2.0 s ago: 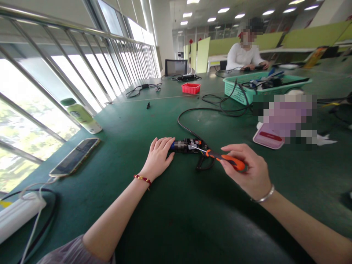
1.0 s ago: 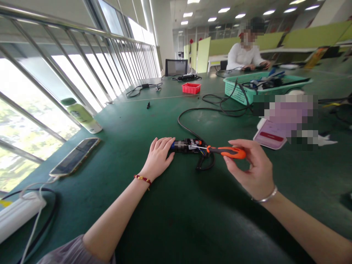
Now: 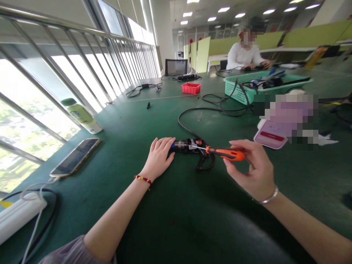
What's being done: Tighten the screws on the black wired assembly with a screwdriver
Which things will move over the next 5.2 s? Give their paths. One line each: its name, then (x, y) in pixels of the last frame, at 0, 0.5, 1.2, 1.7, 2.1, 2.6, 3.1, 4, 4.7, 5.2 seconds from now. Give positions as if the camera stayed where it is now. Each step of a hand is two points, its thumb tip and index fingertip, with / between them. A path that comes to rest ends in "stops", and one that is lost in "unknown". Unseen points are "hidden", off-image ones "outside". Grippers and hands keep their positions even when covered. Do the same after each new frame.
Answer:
right hand: (225, 161)/(228, 146) (224, 161)/(227, 147) (222, 162)/(223, 155) (222, 161)/(223, 153) (223, 160)/(224, 152) (222, 161)/(223, 154) (222, 161)/(223, 156) (224, 160)/(225, 151) stops

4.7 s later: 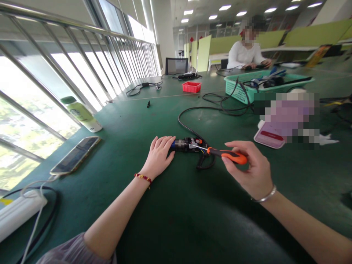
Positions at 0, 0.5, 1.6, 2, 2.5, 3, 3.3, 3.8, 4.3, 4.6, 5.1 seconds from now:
right hand: (224, 158)/(226, 148) (224, 157)/(226, 148) (226, 158)/(229, 144) (225, 159)/(227, 145) (225, 159)/(227, 145) (225, 159)/(227, 146) (223, 159)/(224, 151) (223, 159)/(224, 150) (225, 158)/(224, 149) (223, 158)/(223, 153) (227, 156)/(224, 156)

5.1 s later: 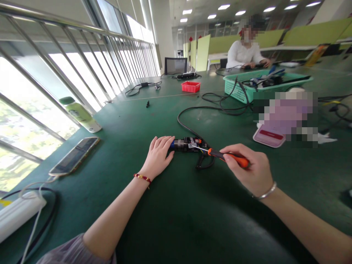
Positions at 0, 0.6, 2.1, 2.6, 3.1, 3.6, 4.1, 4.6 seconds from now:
orange and black screwdriver: (223, 156) (229, 152) (227, 148) (227, 147) (226, 147) (226, 148) (227, 150) (227, 152)
right hand: (227, 155)/(224, 156) (234, 148)/(229, 151) (230, 152)/(233, 140) (230, 153)/(235, 136) (230, 153)/(234, 139) (229, 154)/(233, 141) (228, 153)/(230, 144) (228, 153)/(229, 146)

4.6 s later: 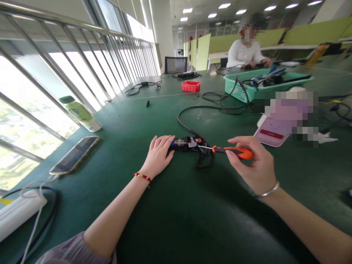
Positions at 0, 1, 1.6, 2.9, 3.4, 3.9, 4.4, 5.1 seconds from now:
right hand: (228, 152)/(229, 145) (226, 154)/(228, 147) (229, 153)/(232, 140) (228, 153)/(233, 140) (229, 152)/(234, 138) (229, 152)/(238, 134) (229, 152)/(234, 137) (229, 152)/(232, 140)

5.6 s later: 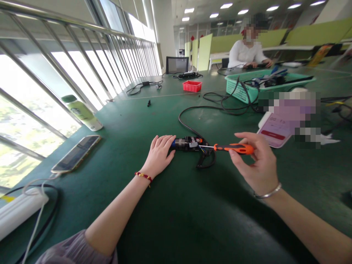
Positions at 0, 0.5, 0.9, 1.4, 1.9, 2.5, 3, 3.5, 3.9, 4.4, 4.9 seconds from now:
orange and black screwdriver: (228, 148) (228, 147) (227, 153) (228, 150) (228, 151) (227, 146) (216, 161) (215, 165) (213, 167) (207, 167) (209, 173)
black and blue wired assembly: (181, 144) (182, 144) (181, 144) (182, 143) (181, 143) (181, 144) (181, 149) (151, 143) (102, 141) (108, 144) (143, 140)
right hand: (230, 151)/(235, 138) (230, 152)/(234, 139) (227, 154)/(229, 145) (230, 151)/(233, 142) (230, 152)/(231, 143) (231, 151)/(236, 138) (212, 168)/(208, 160) (214, 172)/(208, 168) (212, 173)/(207, 170) (211, 174)/(202, 170) (219, 173)/(209, 172)

